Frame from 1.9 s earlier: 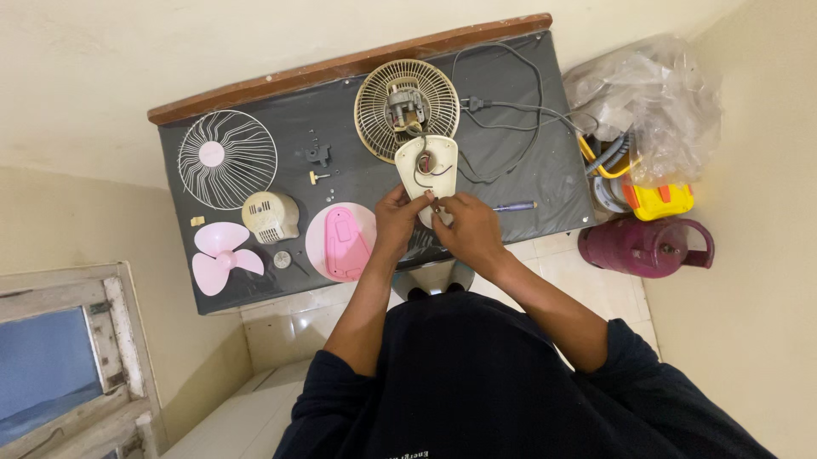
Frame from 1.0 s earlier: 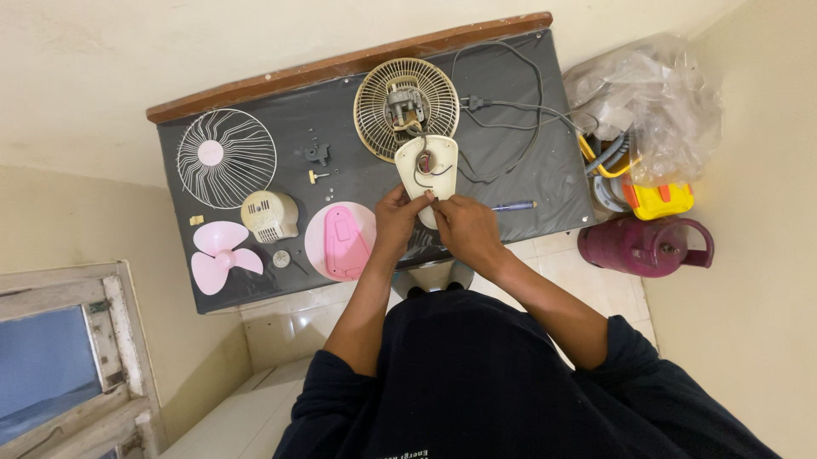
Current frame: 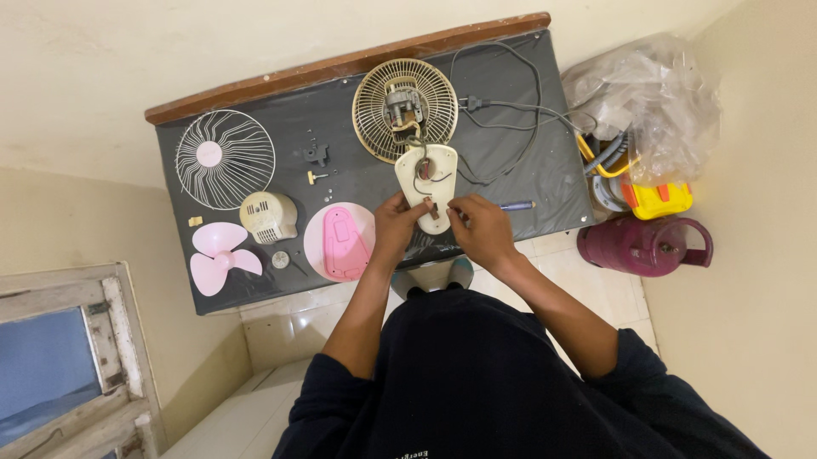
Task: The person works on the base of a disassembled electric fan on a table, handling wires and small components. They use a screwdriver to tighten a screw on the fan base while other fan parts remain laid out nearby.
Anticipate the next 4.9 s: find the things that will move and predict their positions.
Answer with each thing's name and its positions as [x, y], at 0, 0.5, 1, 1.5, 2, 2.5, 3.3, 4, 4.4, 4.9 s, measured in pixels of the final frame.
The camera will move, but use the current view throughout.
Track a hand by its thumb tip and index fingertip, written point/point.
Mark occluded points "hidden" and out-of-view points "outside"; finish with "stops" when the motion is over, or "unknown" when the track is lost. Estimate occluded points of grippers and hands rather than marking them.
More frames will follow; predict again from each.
tiny metal screw: [449, 205] [451, 212] [457, 211] [460, 214] [462, 210] [475, 199] [475, 200] [408, 215] [338, 218] [321, 201]
left hand: [428, 203]/[426, 190] [431, 210]/[430, 201] [434, 211]/[431, 201] [434, 217]/[430, 204] [437, 220]/[429, 203] [432, 219]/[416, 201] [425, 219]/[406, 203] [394, 229]/[390, 220] [327, 227]/[329, 219] [309, 203]/[313, 201]
right hand: [448, 211]/[450, 206] [451, 216]/[452, 210] [457, 215]/[458, 209] [462, 217]/[461, 212] [465, 215]/[463, 209] [478, 201]/[478, 194] [481, 203]/[476, 197] [410, 222]/[405, 213] [338, 223]/[337, 217] [316, 202]/[318, 198]

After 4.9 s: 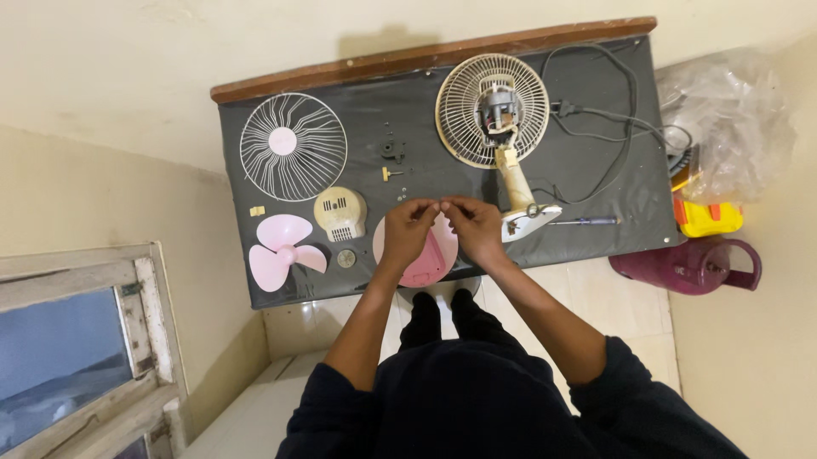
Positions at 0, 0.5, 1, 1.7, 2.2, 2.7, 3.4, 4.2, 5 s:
small brown switch plate: hidden hidden hidden hidden hidden hidden [546, 241] [554, 241] [554, 218]
tiny metal screw: [440, 204] [431, 181] [432, 175] hidden hidden hidden [440, 188] stops
left hand: [438, 206]/[438, 203] [425, 177]/[426, 179] [422, 167]/[423, 166] [421, 163]/[423, 159] [421, 215]/[418, 207] [474, 253]/[472, 239] [539, 260]/[532, 254] [540, 239]/[531, 222] [535, 193]/[530, 199]
right hand: [444, 205]/[442, 201] [433, 177]/[431, 178] [433, 168]/[433, 167] [444, 167]/[441, 166] [458, 210]/[455, 203] [511, 242]/[508, 233] [577, 248]/[571, 241] [575, 245]/[571, 239] [585, 219]/[587, 210]

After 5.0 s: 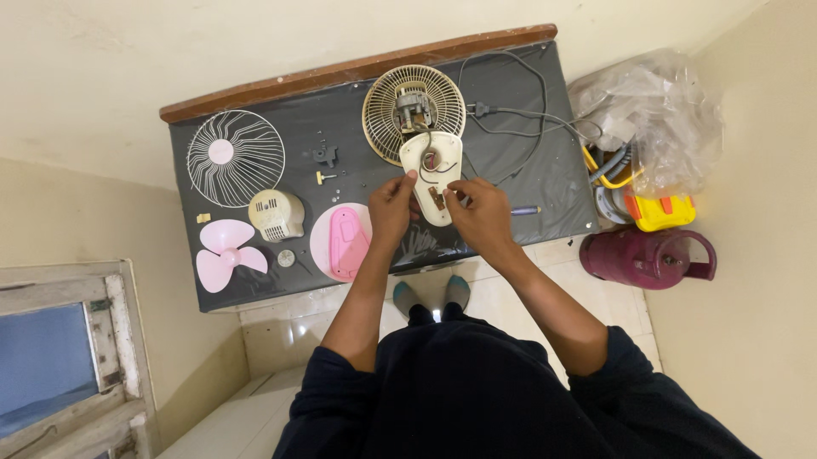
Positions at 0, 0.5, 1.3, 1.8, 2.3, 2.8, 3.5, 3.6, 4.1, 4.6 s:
small brown switch plate: [437, 198] [435, 194] [451, 198] [457, 203] [462, 204] [444, 220] [365, 222] [354, 215] [338, 191] [343, 184]
left hand: [413, 174]/[418, 182] [413, 174]/[419, 183] [414, 190]/[415, 189] [424, 217]/[422, 205] [426, 227]/[406, 205] [440, 228]/[436, 212] [356, 229]/[356, 221] [345, 223]/[344, 215] [330, 193]/[332, 188] [334, 186]/[336, 183]
right hand: [445, 192]/[449, 185] [431, 197]/[440, 199] [447, 202]/[456, 200] [454, 211]/[461, 205] [466, 212]/[469, 202] [456, 227]/[450, 216] [374, 226]/[371, 216] [362, 219]/[359, 210] [345, 191]/[342, 182] [348, 182]/[343, 175]

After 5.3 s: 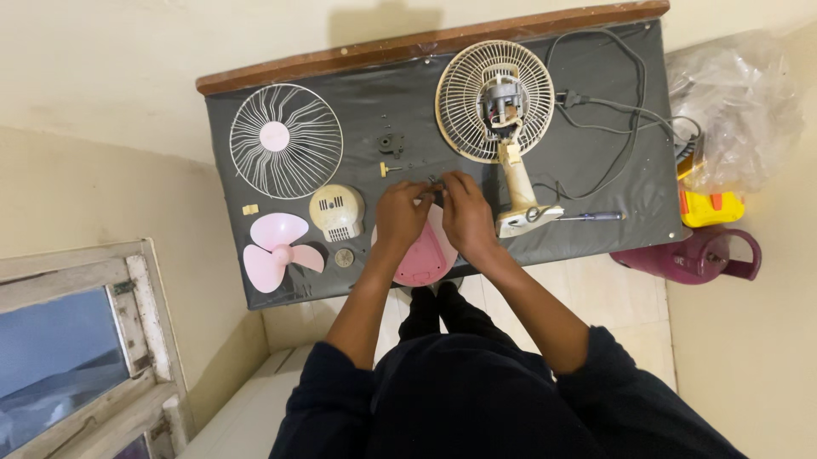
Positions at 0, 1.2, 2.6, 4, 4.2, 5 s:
cream fan body with motor and rear grille: [507, 143] [512, 149] [528, 153] stops
small brown switch plate: [435, 187] [475, 195] stops
left hand: [432, 196]/[429, 184] [555, 234]/[549, 209] [583, 197]/[577, 176] [569, 169]/[573, 175] [568, 168]/[571, 174] [572, 168]/[569, 163]
right hand: [447, 192]/[444, 174] [597, 238]/[601, 208] [639, 177]/[623, 177] [649, 162]/[648, 145] [633, 167]/[630, 152] [683, 123]/[697, 116]

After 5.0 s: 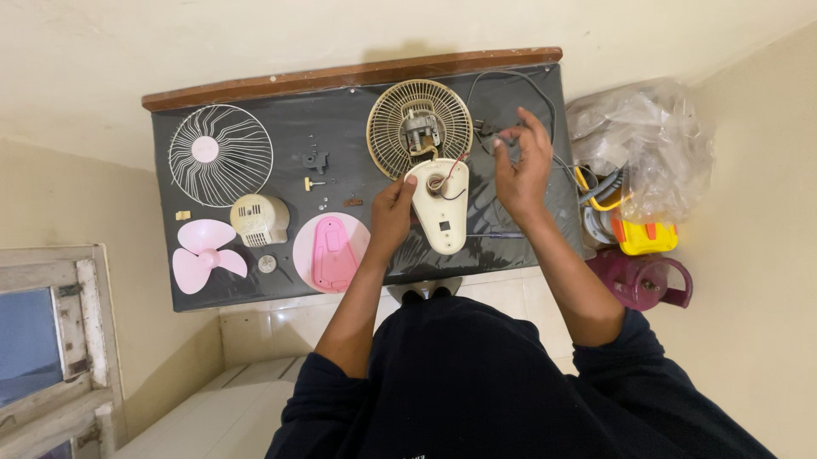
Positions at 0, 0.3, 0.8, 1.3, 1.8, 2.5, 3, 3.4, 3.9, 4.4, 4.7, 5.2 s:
left hand: [411, 178]/[420, 175] [412, 177]/[423, 176] [415, 177]/[426, 179] [416, 178]/[424, 176] [415, 177]/[424, 173] [421, 178]/[428, 174] [411, 182]/[419, 174] [408, 179]/[421, 175] [416, 184]/[422, 176] [418, 232]/[421, 216] [417, 243]/[417, 223] [412, 215]/[404, 194]
right hand: [498, 143]/[507, 137] [485, 169]/[486, 136] [440, 186]/[441, 180] [445, 184]/[447, 178] [455, 170]/[463, 164] [472, 161]/[473, 164] [469, 159]/[467, 163] [467, 158]/[466, 162] [468, 166]/[468, 168] [464, 223]/[467, 215] [468, 234]/[465, 222] [476, 206]/[467, 199]

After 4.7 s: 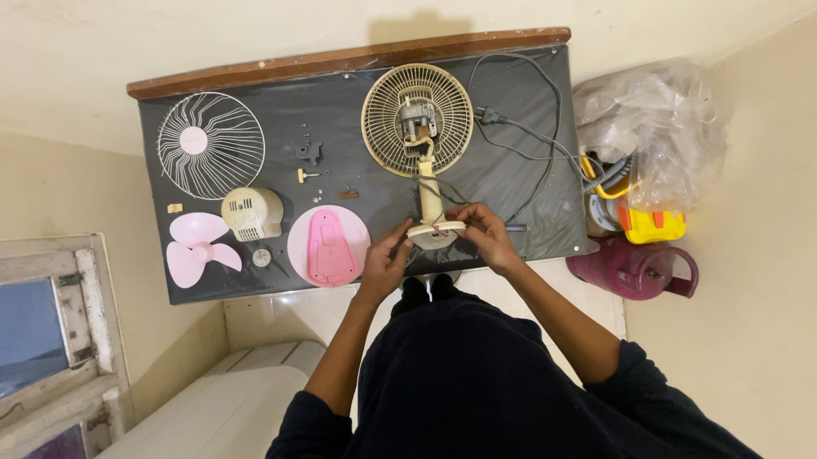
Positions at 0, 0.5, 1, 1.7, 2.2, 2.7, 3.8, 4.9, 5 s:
cream fan body with motor and rear grille: [425, 161] [423, 159] [425, 155] [440, 148] [444, 149] [449, 150] [462, 134] [462, 138] [463, 141]
left hand: [410, 242]/[411, 221] [405, 213]/[397, 191] [410, 170]/[378, 153] [418, 160]/[398, 144] [393, 149]/[383, 147] [396, 154]/[392, 152] [403, 132]/[397, 127] [455, 126]/[450, 114] [459, 130]/[455, 119]
right hand: [463, 231]/[460, 219] [472, 202]/[463, 194] [454, 158]/[473, 135] [466, 140]/[479, 126] [466, 140]/[483, 124] [459, 138]/[479, 121] [473, 128]/[464, 114] [473, 142]/[458, 148] [472, 143]/[459, 149]

